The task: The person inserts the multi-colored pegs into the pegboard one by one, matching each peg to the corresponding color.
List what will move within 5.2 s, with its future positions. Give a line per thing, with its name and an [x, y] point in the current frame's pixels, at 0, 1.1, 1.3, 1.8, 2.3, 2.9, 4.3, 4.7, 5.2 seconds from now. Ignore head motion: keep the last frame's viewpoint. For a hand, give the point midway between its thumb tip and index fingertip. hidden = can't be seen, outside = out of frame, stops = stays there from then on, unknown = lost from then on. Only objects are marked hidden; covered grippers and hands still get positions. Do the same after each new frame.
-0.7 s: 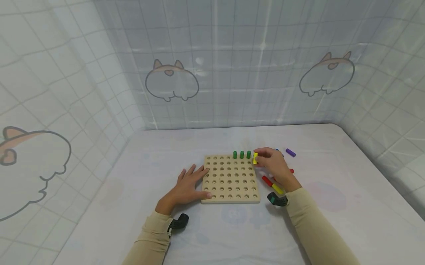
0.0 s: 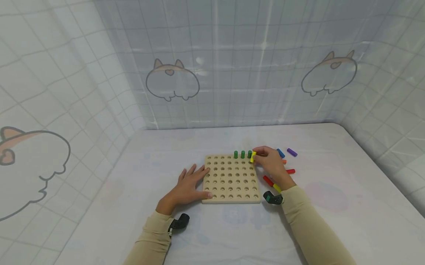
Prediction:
yellow peg: [278, 188] [278, 188] [278, 188] [278, 188] [278, 188] [278, 188] [272, 189] [273, 185] [269, 176]
right hand: [248, 154] [245, 160] [247, 160] [259, 167] [268, 176] [268, 187] [266, 191] [266, 182] [262, 173]

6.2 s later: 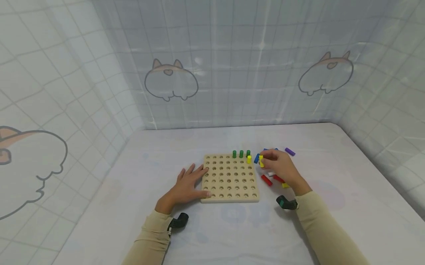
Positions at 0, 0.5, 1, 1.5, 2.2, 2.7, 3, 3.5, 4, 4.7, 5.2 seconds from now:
yellow peg: [262, 161] [256, 155] [253, 152] [249, 151] [245, 154] [244, 156] stops
right hand: [255, 158] [251, 151] [248, 148] [244, 148] [240, 151] [239, 154] [238, 155] [237, 156] [237, 156] [239, 157] [253, 156]

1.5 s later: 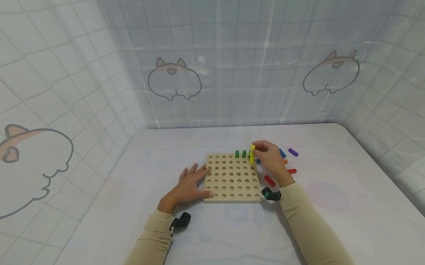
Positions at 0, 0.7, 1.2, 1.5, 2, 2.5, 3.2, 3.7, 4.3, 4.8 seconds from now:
yellow peg: [252, 151] [248, 154] [247, 156] stops
right hand: [247, 148] [243, 151] [242, 154] [241, 155] [240, 156] [240, 156] [241, 156] [256, 156] [273, 166] [285, 175]

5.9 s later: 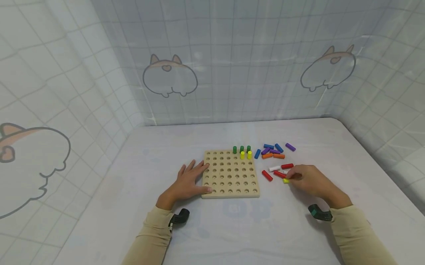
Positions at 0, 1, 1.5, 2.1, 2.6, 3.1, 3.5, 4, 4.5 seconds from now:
yellow peg: [288, 180] [275, 169] [263, 160] [256, 153] [253, 147] [248, 146] [243, 148] [240, 150] [237, 153]
right hand: [284, 182] [270, 170] [257, 159] [250, 149] [247, 143] [242, 142] [238, 144] [235, 146] [232, 150]

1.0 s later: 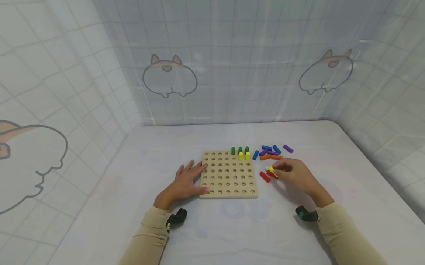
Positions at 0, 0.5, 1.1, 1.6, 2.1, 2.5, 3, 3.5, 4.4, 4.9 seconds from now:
yellow peg: [272, 170] [261, 161] [254, 153] [252, 148] [246, 146] [241, 148] [238, 150] [235, 154] [234, 156] [234, 157]
right hand: [268, 171] [255, 160] [249, 150] [246, 144] [241, 143] [236, 145] [233, 147] [230, 151] stops

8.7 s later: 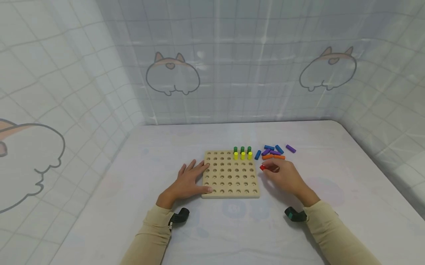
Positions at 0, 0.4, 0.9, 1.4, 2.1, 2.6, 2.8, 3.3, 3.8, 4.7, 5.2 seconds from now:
red peg: [263, 168] [264, 163] [262, 159] [259, 159] [255, 159] [252, 159] stops
right hand: [258, 169] [259, 164] [256, 160] [254, 157] [250, 157] [248, 157] [248, 158] [247, 158] [255, 159] [268, 167] [265, 174]

